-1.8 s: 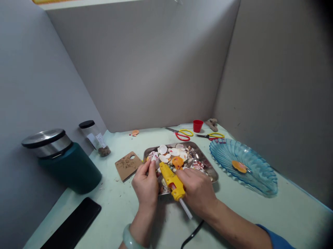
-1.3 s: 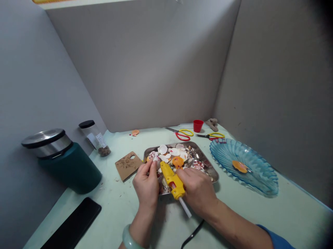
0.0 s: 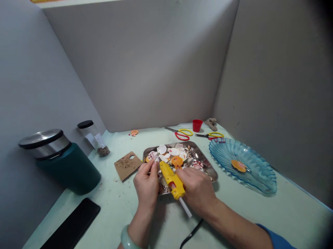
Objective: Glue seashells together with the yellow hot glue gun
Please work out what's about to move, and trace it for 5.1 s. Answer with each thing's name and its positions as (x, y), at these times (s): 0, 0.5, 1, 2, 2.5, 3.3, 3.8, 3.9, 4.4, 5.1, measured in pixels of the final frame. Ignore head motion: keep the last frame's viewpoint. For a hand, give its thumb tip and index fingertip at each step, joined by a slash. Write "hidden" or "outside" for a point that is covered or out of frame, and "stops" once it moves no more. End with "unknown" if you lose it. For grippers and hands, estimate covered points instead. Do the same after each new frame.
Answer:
yellow hot glue gun: (173, 181) (173, 181) (173, 181) (173, 180) (174, 179) (176, 178) (177, 172) (177, 174) (174, 179) (174, 181)
right hand: (171, 178)/(179, 182) (173, 178)/(180, 182) (172, 177)/(180, 183) (173, 177)/(179, 183) (173, 177)/(180, 183) (177, 178)/(178, 179) (181, 175)/(181, 176) (178, 175)/(180, 178) (174, 177)/(180, 182) (174, 178)/(179, 182)

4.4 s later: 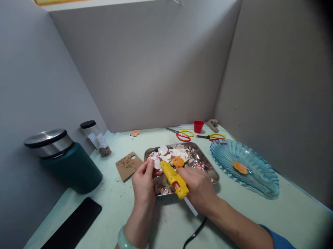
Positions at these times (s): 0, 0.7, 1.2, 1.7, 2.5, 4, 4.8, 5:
yellow hot glue gun: (175, 180) (174, 181) (175, 182) (175, 181) (174, 181) (175, 177) (177, 176) (179, 175)
left hand: (156, 159)/(155, 159) (155, 159)/(155, 160) (154, 159)/(154, 159) (155, 160)/(154, 159) (154, 160)/(153, 159) (158, 163)/(158, 161) (157, 160)/(160, 163) (157, 159)/(161, 164)
right hand: (175, 178)/(180, 183) (174, 178)/(180, 183) (175, 179)/(180, 184) (176, 179)/(180, 184) (178, 178)/(180, 184) (179, 178)/(181, 182) (178, 177)/(179, 180) (179, 177)/(178, 176)

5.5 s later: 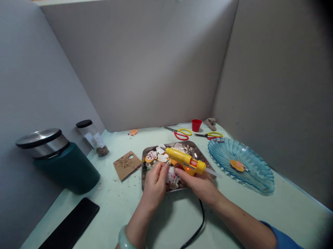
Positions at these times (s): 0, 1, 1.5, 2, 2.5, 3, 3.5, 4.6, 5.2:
white and pink seashell cluster: (171, 174) (168, 169) (173, 177) (168, 171) (162, 168) (160, 167) stops
left hand: (168, 164)/(168, 175) (169, 162)/(169, 162) (174, 167)/(173, 168) (168, 163)/(164, 161) (160, 162)/(157, 164) (157, 161)/(152, 160) (157, 159)/(152, 158) (165, 162)/(158, 159) (166, 161)/(159, 162)
right hand: (176, 168)/(174, 163) (177, 165)/(177, 161) (177, 165)/(175, 162) (177, 166)/(175, 163) (179, 168)/(176, 162) (178, 172)/(181, 176) (177, 170)/(182, 172) (177, 171)/(181, 175) (176, 170)/(178, 170)

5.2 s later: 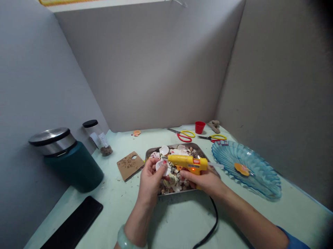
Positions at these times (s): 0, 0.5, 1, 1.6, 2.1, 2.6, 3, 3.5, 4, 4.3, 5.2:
white and pink seashell cluster: (163, 167) (168, 171) (174, 172) (167, 169) (161, 165) (163, 166) (164, 166) (162, 166) (158, 164) stops
left hand: (169, 162)/(162, 163) (175, 165)/(168, 165) (180, 168)/(176, 165) (172, 164)/(167, 161) (165, 160)/(157, 161) (168, 162)/(158, 162) (168, 162)/(158, 163) (166, 162)/(158, 162) (162, 159)/(154, 160) stops
right hand: (179, 172)/(180, 172) (178, 172)/(177, 167) (182, 166)/(183, 162) (180, 168)/(179, 164) (179, 173)/(175, 165) (178, 173)/(174, 165) (179, 172)/(176, 164) (179, 173)/(176, 164) (179, 173)/(176, 166) stops

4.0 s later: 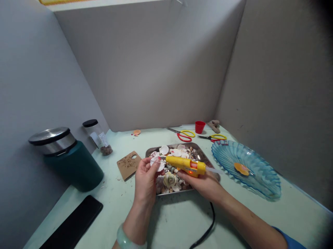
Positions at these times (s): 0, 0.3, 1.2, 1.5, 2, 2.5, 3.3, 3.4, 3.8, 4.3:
white and pink seashell cluster: (157, 164) (157, 164) (159, 164) (158, 163) (158, 163) (162, 165) stops

